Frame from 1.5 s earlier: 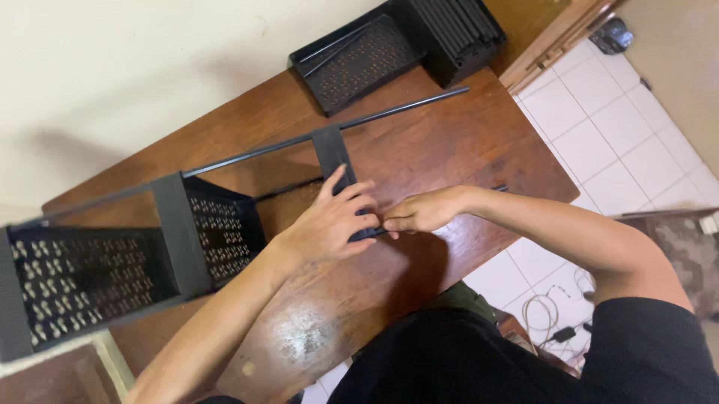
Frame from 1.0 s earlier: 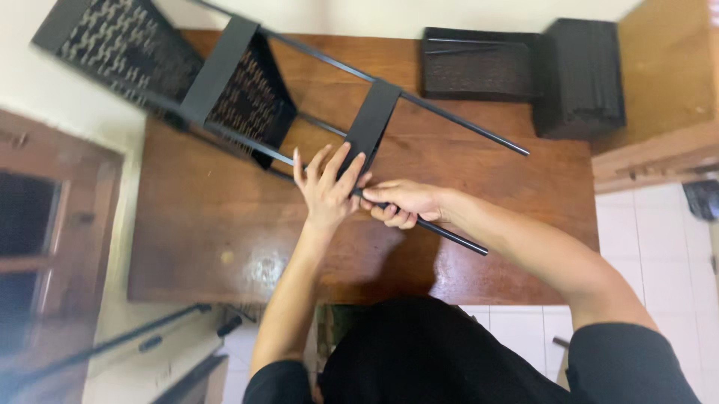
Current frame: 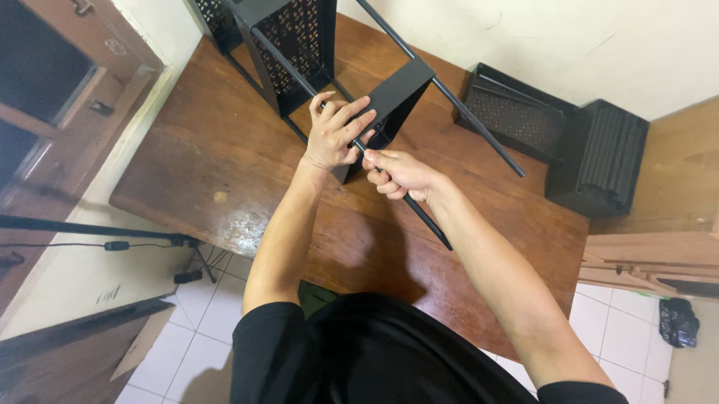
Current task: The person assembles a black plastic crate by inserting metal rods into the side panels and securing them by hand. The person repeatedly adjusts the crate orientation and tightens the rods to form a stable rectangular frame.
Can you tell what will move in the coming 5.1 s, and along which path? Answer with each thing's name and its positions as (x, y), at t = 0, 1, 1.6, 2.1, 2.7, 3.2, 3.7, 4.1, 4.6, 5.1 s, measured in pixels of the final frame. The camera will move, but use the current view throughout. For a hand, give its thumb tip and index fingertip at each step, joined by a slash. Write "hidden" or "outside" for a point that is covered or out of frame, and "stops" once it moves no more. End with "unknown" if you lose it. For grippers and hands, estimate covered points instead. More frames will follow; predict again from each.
black three-tier plastic rack: (298, 50) (291, 35) (300, 28) (333, 14) outside outside (301, 7) (281, 35) stops
black metal rod: (407, 198) (421, 221) (516, 220) (542, 151) (516, 119) hidden hidden hidden hidden hidden
black metal rod: (479, 127) (470, 118) (485, 108) (519, 69) (532, 43) (520, 47) (453, 130) (416, 168) (415, 163) (410, 168)
left hand: (373, 130)/(372, 114) (354, 118)/(361, 100) (369, 118)/(377, 98) (414, 106)/(418, 82) (429, 101)/(432, 83) (422, 103)/(422, 81) (347, 131)/(349, 108) (377, 112)/(387, 73) (377, 105)/(382, 85) (375, 108)/(381, 91)
right hand: (365, 151)/(372, 166) (392, 191)/(400, 205) (506, 192)/(497, 204) (522, 152)/(518, 142) (500, 119)/(497, 102) (545, 82)/(527, 83) (464, 138)/(446, 143) (405, 121)/(383, 132) (392, 114)/(392, 130) (387, 115)/(389, 129)

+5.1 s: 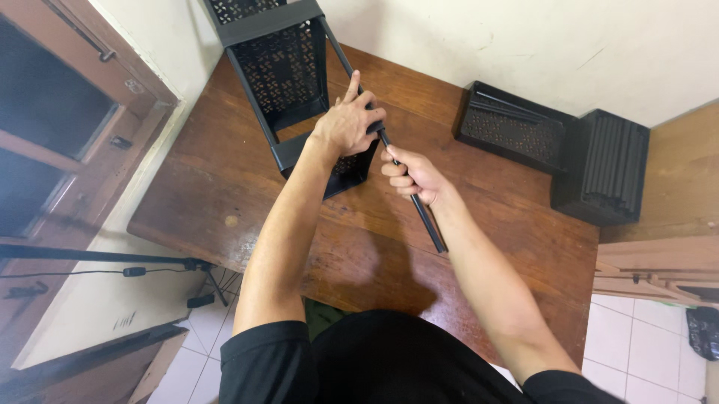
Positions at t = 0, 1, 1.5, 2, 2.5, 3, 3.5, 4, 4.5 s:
black three-tier plastic rack: (283, 74) (300, 140) (300, 135) (303, 136) (313, 135) (349, 145) (345, 140) stops
black metal rod: (412, 192) (515, 179) (514, 189) (515, 199) (535, 174) (566, 189) (560, 196) (568, 180) (562, 192)
left hand: (374, 134)/(379, 119) (458, 179)/(454, 145) (457, 167)/(452, 159) (459, 168)/(452, 162) (475, 163)/(470, 154) (515, 167)/(504, 162) (512, 164)/(502, 160) (505, 165)/(500, 160) (503, 178)/(504, 158)
right hand: (387, 142)/(389, 155) (464, 174)/(472, 174) (459, 186)/(463, 187) (460, 198)/(470, 196) (516, 189)/(535, 190) (576, 176)/(552, 194) (569, 181)/(549, 197) (565, 186)/(539, 187) (507, 190)/(526, 197)

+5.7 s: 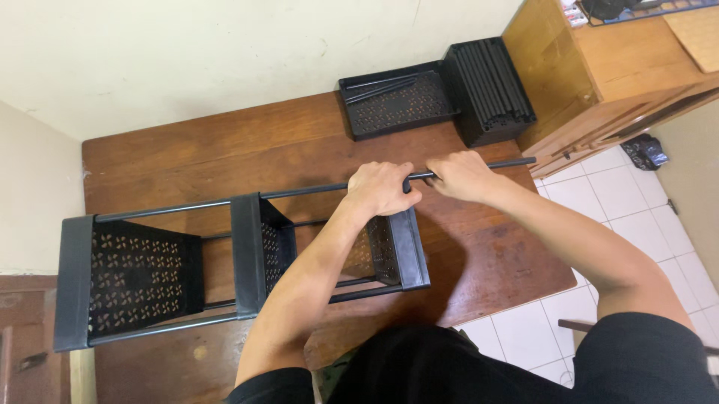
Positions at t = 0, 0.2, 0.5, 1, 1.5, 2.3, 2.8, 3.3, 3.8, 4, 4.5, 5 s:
black three-tier plastic rack: (256, 254) (254, 252) (258, 252) (259, 249) (254, 253) (256, 252) (255, 235) (256, 244) (268, 217) (269, 214) (227, 209) (221, 201)
black metal rod: (472, 168) (472, 166) (467, 156) (469, 150) (535, 158) (435, 111) (394, 117) hidden hidden hidden hidden hidden
left hand: (414, 193)/(404, 177) (413, 191)/(405, 173) (415, 185)/(403, 171) (416, 182)/(403, 171) (416, 182)/(404, 176) (287, 192)/(271, 193) (285, 176)/(269, 181) (285, 176)/(266, 185) (310, 216)/(287, 215) (309, 248)/(293, 243) (235, 275)/(205, 275) (259, 306)/(236, 300)
right hand: (432, 180)/(429, 169) (454, 165)/(469, 154) (473, 149)/(466, 165) (468, 136)/(465, 161) (545, 141)/(537, 166) (428, 114)/(426, 110) (393, 117)/(391, 109) (376, 113)/(369, 126) (406, 208)/(400, 194) (394, 244)/(392, 232) (308, 290)/(308, 277) (312, 272)/(310, 258)

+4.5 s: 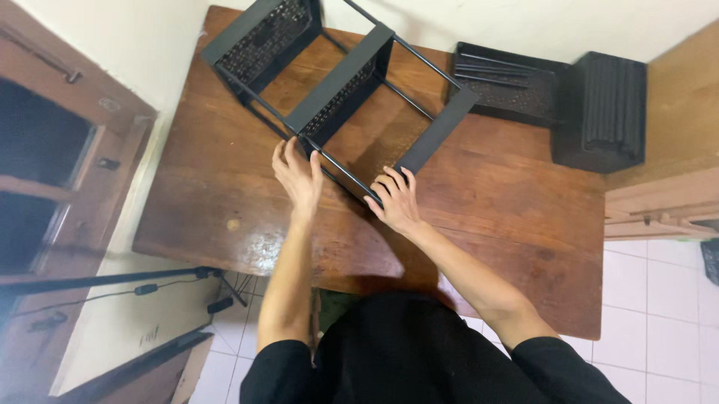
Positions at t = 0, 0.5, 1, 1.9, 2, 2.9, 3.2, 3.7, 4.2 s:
black three-tier plastic rack: (340, 92) (338, 85) (331, 82) (327, 82) (327, 84) (337, 106) (339, 101) (339, 110) (344, 113)
left hand: (317, 155)/(295, 140) (311, 203)/(296, 188) (311, 202)/(297, 187) (396, 159)/(391, 141) (401, 156)/(393, 147) (416, 197)/(406, 189) (411, 200)/(396, 206) (411, 198)/(399, 200) (238, 96)/(216, 86)
right hand: (368, 200)/(374, 188) (378, 187)/(383, 173) (384, 169)/(386, 156) (401, 159)/(405, 146) (402, 161)/(408, 148) (413, 197)/(420, 189) (413, 198)/(418, 193) (407, 195)/(416, 193) (438, 194)/(461, 160)

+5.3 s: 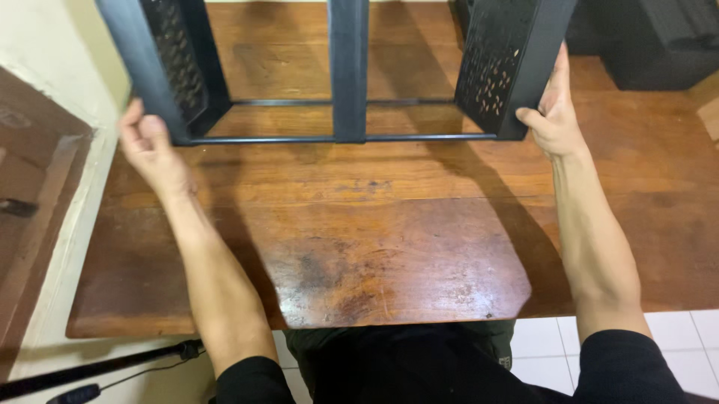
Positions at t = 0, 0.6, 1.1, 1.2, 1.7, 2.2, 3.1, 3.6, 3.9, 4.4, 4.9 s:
black three-tier plastic rack: (348, 56) (353, 27) (357, 5) (360, 15) (342, 27) (343, 71) (298, 66) (305, 47) (297, 46) (294, 45) (311, 51)
left hand: (157, 117)/(143, 104) (110, 74)/(129, 60) outside outside (115, 56)/(119, 37) (125, 76)/(130, 69) (390, 143)/(383, 120) (402, 168)/(376, 145) (401, 168)/(369, 159) (399, 166)/(365, 147) (421, 170)/(407, 155)
right hand: (520, 112)/(560, 38) (498, 91)/(505, 68) outside outside (510, 96)/(529, 37) (558, 71)/(501, 67) (412, 149)/(401, 130) (397, 171)/(399, 151) (400, 171)/(399, 150) (396, 167)/(392, 147) (430, 175)/(427, 155)

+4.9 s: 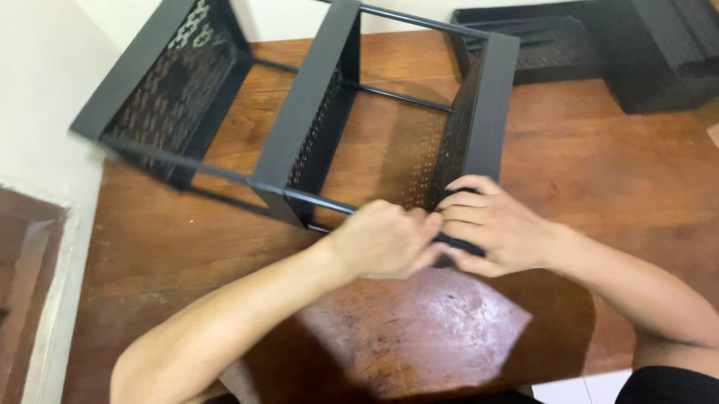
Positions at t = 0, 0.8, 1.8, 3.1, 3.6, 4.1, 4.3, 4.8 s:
black three-tier plastic rack: (309, 118) (406, 129) (407, 123) (377, 121) (369, 106) (346, 128) (344, 158) (363, 180)
left hand: (438, 247)/(421, 227) (602, 210)/(581, 210) (623, 208)/(593, 220) (492, 273)/(474, 265) (480, 229)/(465, 240) (334, 209)/(372, 212) (322, 200)/(355, 230) (325, 192)/(361, 218)
right hand: (448, 252)/(443, 231) (601, 172)/(629, 176) (611, 170)/(641, 176) (507, 272)/(512, 255) (487, 259)/(491, 241) (414, 266)/(417, 246) (417, 276)/(420, 255) (421, 278)/(428, 262)

